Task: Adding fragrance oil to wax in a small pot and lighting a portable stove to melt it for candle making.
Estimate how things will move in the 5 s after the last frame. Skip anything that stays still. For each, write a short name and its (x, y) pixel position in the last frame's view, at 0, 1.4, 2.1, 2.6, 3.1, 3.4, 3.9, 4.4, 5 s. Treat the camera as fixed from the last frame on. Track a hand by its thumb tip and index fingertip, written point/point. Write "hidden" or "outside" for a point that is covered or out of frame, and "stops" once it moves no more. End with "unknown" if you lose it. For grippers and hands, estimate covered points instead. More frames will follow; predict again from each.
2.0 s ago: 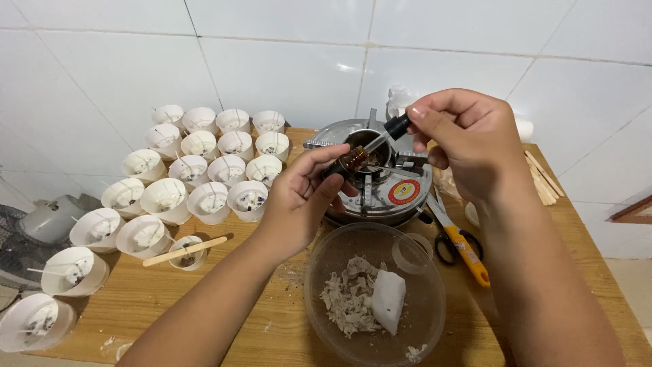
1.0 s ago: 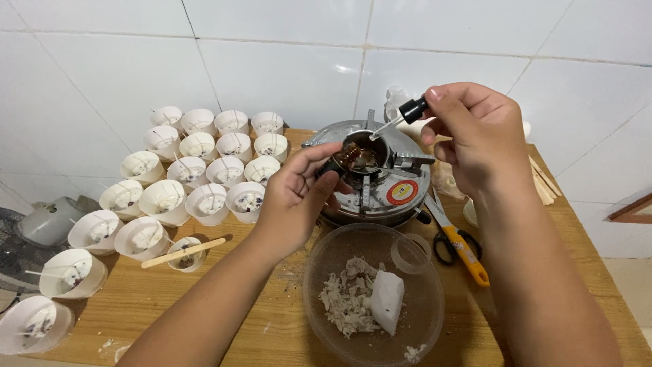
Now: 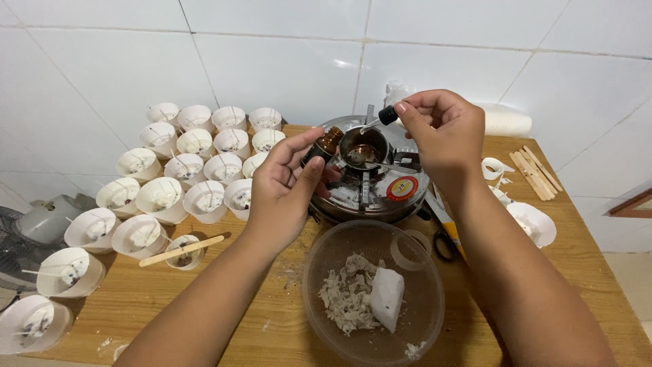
small amber glass oil bottle: (323, 148) (345, 163) stops
black-capped glass dropper: (386, 116) (373, 136) (363, 148) (375, 136) (392, 124) (390, 126) (388, 130) (365, 150) (363, 147)
left hand: (317, 160)/(318, 132) (338, 176)/(342, 144) (338, 177)/(342, 146) (337, 176)/(340, 145) (336, 175)/(341, 148) stops
right hand: (399, 106)/(403, 105) (390, 120)/(389, 118) (374, 135)/(375, 134) (397, 121)/(395, 118) (408, 103)/(411, 112) (408, 107)/(409, 115) (403, 111)/(406, 121) (374, 140)/(375, 143) (373, 138)/(370, 138)

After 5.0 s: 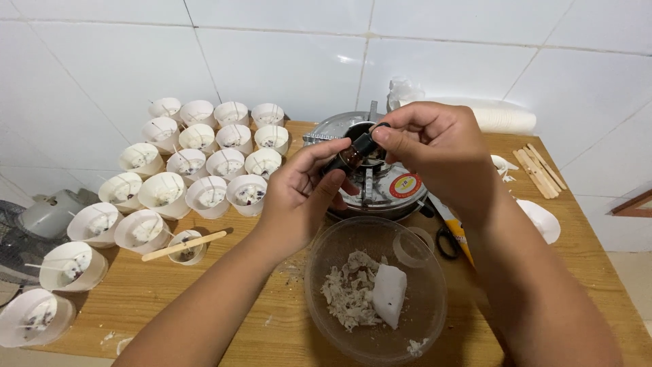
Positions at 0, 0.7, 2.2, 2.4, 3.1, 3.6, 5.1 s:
black-capped glass dropper: (367, 143) (369, 145) (368, 147) (367, 147) (367, 147) (369, 145) (384, 132)
right hand: (377, 133)/(375, 133) (380, 141)/(378, 135) (378, 137)/(378, 137) (377, 137)/(379, 138) (378, 139)/(378, 136) (379, 138)/(374, 132) (396, 116)/(397, 123)

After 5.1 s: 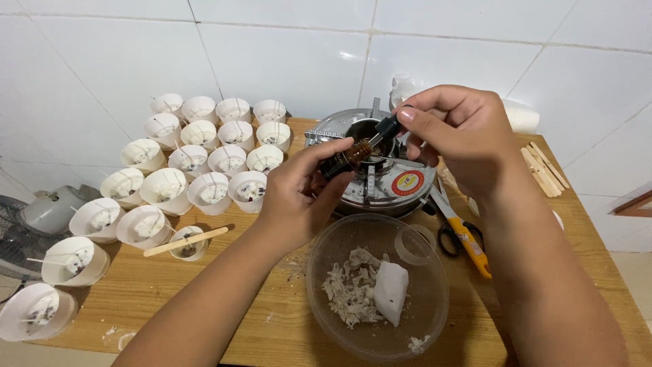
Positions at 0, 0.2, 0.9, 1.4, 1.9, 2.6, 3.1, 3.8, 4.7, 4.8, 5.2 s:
small amber glass oil bottle: (343, 160) (341, 160) (345, 160) (344, 160) (344, 160) (343, 159) (342, 160) (342, 159) (327, 147) stops
black-capped glass dropper: (387, 128) (398, 120) (393, 122) (392, 123) (393, 122) (400, 117) (396, 120) (398, 116) (399, 104) stops
left hand: (350, 178)/(350, 142) (350, 177)/(348, 142) (350, 177)/(350, 142) (351, 178)/(349, 142) (351, 178)/(350, 142) (350, 177)/(348, 140) (349, 176)/(348, 141) (349, 176)/(347, 142) (329, 163)/(324, 134) stops
right hand: (399, 112)/(400, 120) (416, 99)/(412, 110) (404, 103)/(405, 113) (405, 103)/(407, 112) (406, 103)/(408, 112) (416, 97)/(414, 108) (411, 99)/(410, 110) (416, 97)/(413, 106) (413, 96)/(414, 94) stops

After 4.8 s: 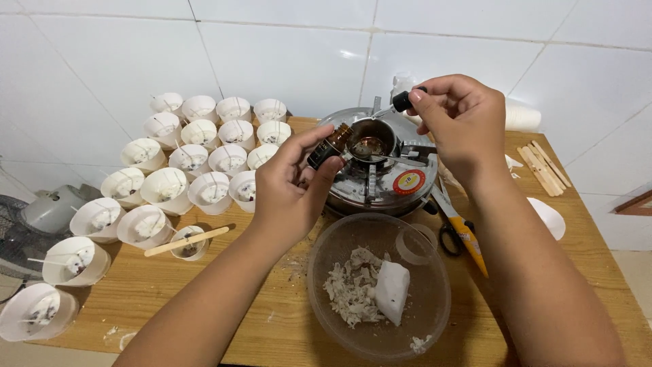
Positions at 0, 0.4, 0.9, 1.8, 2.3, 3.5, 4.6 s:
small amber glass oil bottle: (329, 147) (329, 147) (330, 148) (337, 156) (344, 166) (356, 171) (345, 202)
black-capped glass dropper: (400, 103) (400, 102) (399, 103) (402, 110) (375, 144) (384, 158) (363, 197)
left hand: (330, 162)/(325, 132) (329, 161)/(325, 132) (331, 162)/(326, 133) (345, 171)/(341, 137) (352, 180)/(354, 151) (347, 169)/(366, 154) (351, 185)/(383, 200)
right hand: (415, 95)/(414, 94) (413, 95)/(413, 94) (413, 96)/(414, 95) (423, 89)/(420, 98) (387, 141)/(380, 134) (396, 157)/(378, 126) (363, 191)/(404, 194)

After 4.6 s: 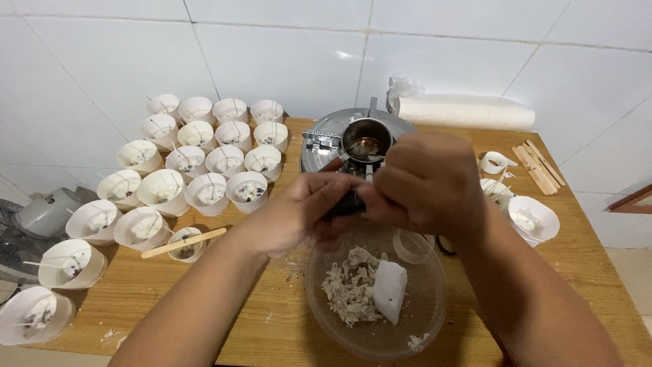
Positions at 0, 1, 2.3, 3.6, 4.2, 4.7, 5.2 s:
small amber glass oil bottle: (341, 203) (265, 143) (279, 167) hidden hidden hidden hidden
black-capped glass dropper: (360, 198) (269, 118) hidden hidden hidden hidden hidden
small metal pot with wooden handle: (366, 142) (366, 142) (366, 142) (369, 143) (368, 144) (367, 144) (376, 131)
small metal spoon: (396, 160) (396, 160) (396, 160) (383, 134) (393, 139) (394, 134) (389, 111)
left hand: (347, 185)/(379, 201) (278, 142)/(267, 112) (280, 175)/(271, 159) (324, 171)/(315, 168) (322, 172)/(312, 173) (326, 171)/(317, 169) (324, 163)/(319, 156)
right hand: (359, 192)/(400, 194) (440, 152)/(455, 165) (427, 158)/(490, 184) (400, 125)/(388, 136) (402, 123)/(400, 142) (411, 115)/(416, 132) (413, 105)/(408, 107)

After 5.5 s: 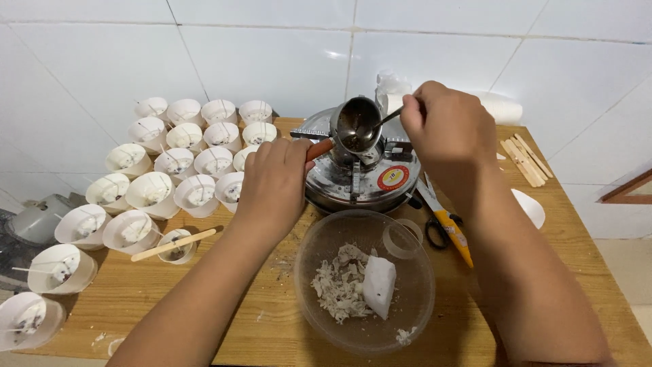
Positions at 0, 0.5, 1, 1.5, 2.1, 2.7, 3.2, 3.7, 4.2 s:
small metal pot with wooden handle: (357, 127) (348, 116) (348, 111) (358, 116) (357, 120) (350, 112) (351, 121) (350, 125) (353, 130)
small metal spoon: (380, 123) (363, 109) (373, 104) (375, 123) (380, 102) (378, 130) (380, 122) (383, 111) (387, 138)
left hand: (313, 160)/(306, 149) (305, 155)/(301, 143) (303, 152)/(300, 143) (304, 157)/(309, 145) (303, 158)/(306, 145) (305, 154)/(301, 141) (310, 159)/(303, 151) (310, 157)/(306, 150) (313, 161)/(308, 147)
right hand: (411, 98)/(414, 117) (381, 104)/(376, 108) (401, 100)/(395, 100) (405, 119)/(399, 116) (400, 103)/(395, 104) (405, 122)/(405, 143) (421, 119)/(412, 131) (421, 118)/(419, 125) (405, 137)/(411, 149)

